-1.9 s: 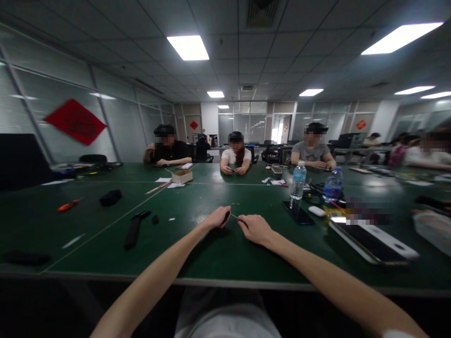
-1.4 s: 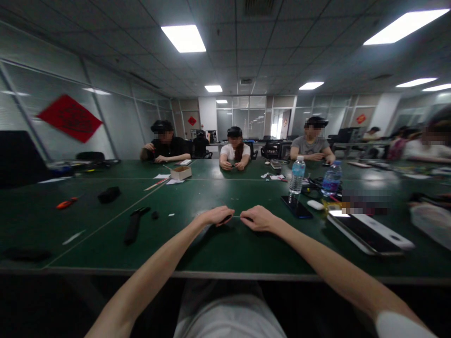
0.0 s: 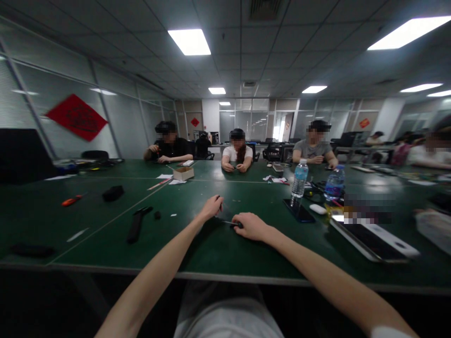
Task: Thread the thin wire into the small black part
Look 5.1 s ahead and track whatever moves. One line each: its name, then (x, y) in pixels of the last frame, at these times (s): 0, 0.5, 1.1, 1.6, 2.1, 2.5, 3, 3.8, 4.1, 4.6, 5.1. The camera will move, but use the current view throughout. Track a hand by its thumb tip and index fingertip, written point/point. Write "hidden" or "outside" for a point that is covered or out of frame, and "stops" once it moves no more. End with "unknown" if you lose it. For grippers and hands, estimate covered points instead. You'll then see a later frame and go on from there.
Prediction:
small screwdriver with thin metal shaft: (233, 223) (248, 208) (248, 208) (252, 205) (252, 207) (250, 208) (249, 207) (238, 214) stops
black plastic device body: (220, 206) (233, 208) (237, 212) (237, 212) (238, 211) (238, 211) (230, 204) (226, 206) stops
left hand: (223, 198)/(223, 205) (238, 210)/(239, 209) (244, 215)/(245, 214) (243, 215)/(244, 213) (242, 214)/(243, 211) (243, 215)/(246, 213) (234, 201)/(234, 202) (227, 196)/(230, 200) (227, 195)/(231, 202) (225, 195)/(231, 203) (226, 195)/(230, 207)
right hand: (236, 229)/(234, 223) (247, 211)/(247, 211) (248, 213)/(246, 210) (245, 211)/(247, 209) (244, 215)/(246, 213) (243, 217)/(247, 216) (244, 215)/(246, 214) (240, 219)/(236, 215) stops

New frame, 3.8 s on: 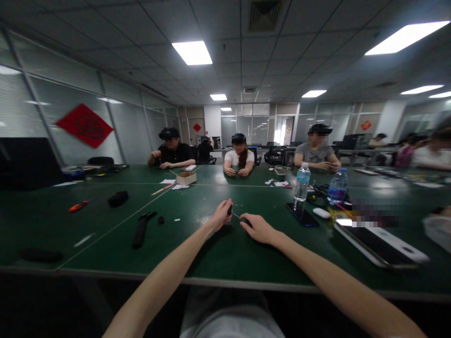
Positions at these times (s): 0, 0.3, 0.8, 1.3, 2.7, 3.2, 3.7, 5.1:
small screwdriver with thin metal shaft: (241, 219) (241, 218) (241, 218) (242, 218) (242, 221) (243, 217) (266, 203) (253, 210)
small black cover piece: hidden hidden hidden hidden hidden (233, 208) (245, 218) hidden
left hand: (230, 201)/(233, 205) (230, 199)/(235, 206) (228, 199)/(234, 208) (230, 200)/(233, 211) (234, 204)/(233, 218) (229, 202)/(231, 214) (230, 201)/(231, 214) (242, 215)/(242, 215)
right hand: (244, 224)/(240, 219) (244, 223)/(239, 220) (244, 224)/(238, 218) (244, 224)/(240, 220) (243, 224)/(239, 225) (243, 219)/(243, 220) (263, 207)/(265, 208) (249, 214)/(250, 214)

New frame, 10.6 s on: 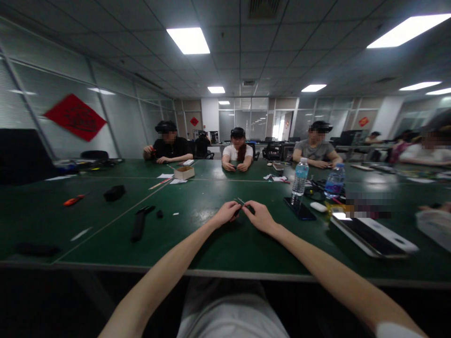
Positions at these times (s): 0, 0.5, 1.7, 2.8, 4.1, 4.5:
small screwdriver with thin metal shaft: (246, 205) (248, 207) (245, 209) (247, 216) (254, 203) (244, 209)
black plastic device body: (236, 208) (232, 207) (230, 206) (230, 216) (227, 209) (226, 206)
left hand: (241, 205)/(241, 210) (235, 199)/(238, 203) (233, 198)/(238, 205) (237, 210)/(238, 218) (232, 200)/(232, 203) (229, 198)/(230, 199)
right hand: (246, 208)/(244, 207) (249, 209)/(249, 207) (247, 212)/(245, 210) (249, 218)/(246, 218) (251, 204)/(254, 209) (245, 214)/(243, 210)

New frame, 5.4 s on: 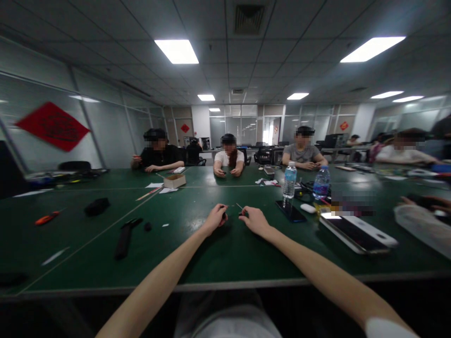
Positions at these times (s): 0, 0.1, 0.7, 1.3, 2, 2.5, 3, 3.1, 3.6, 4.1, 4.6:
black plastic device body: (223, 216) (223, 216) (225, 217) (231, 212) (232, 213) (231, 213) (231, 214) (231, 209) (230, 215) (229, 219) (229, 212)
left hand: (227, 207)/(228, 208) (227, 208)/(228, 209) (228, 209)/(229, 208) (234, 214)/(235, 209) (235, 217)/(237, 212) (234, 217)/(235, 212) (235, 215)/(236, 213) (235, 215)/(236, 213) (232, 211)/(235, 213) (232, 211)/(235, 217) (233, 209)/(231, 219)

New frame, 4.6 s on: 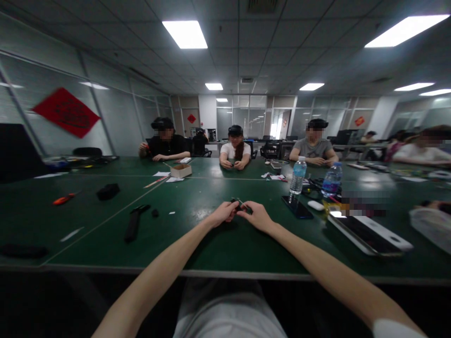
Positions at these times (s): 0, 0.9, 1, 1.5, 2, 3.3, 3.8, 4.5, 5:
small screwdriver with thin metal shaft: (244, 206) (241, 209) (240, 211) (239, 211) (239, 213) (267, 194) (254, 204) (246, 201) (249, 200)
small black cover piece: hidden hidden hidden hidden hidden (251, 211) (247, 208) (241, 203) (241, 204)
left hand: (239, 202)/(236, 211) (232, 197)/(232, 204) (231, 196)/(231, 204) (227, 193)/(232, 204) (228, 194)/(231, 207) (228, 194)/(229, 208) (233, 197)/(232, 208) (241, 205)/(242, 207) (243, 209)/(243, 207)
right hand: (240, 214)/(242, 209) (245, 215)/(240, 213) (244, 216)/(239, 214) (242, 216)/(239, 213) (242, 217)/(238, 216) (263, 194)/(262, 198) (251, 210)/(256, 208) (245, 207)/(242, 202) (245, 207)/(244, 205)

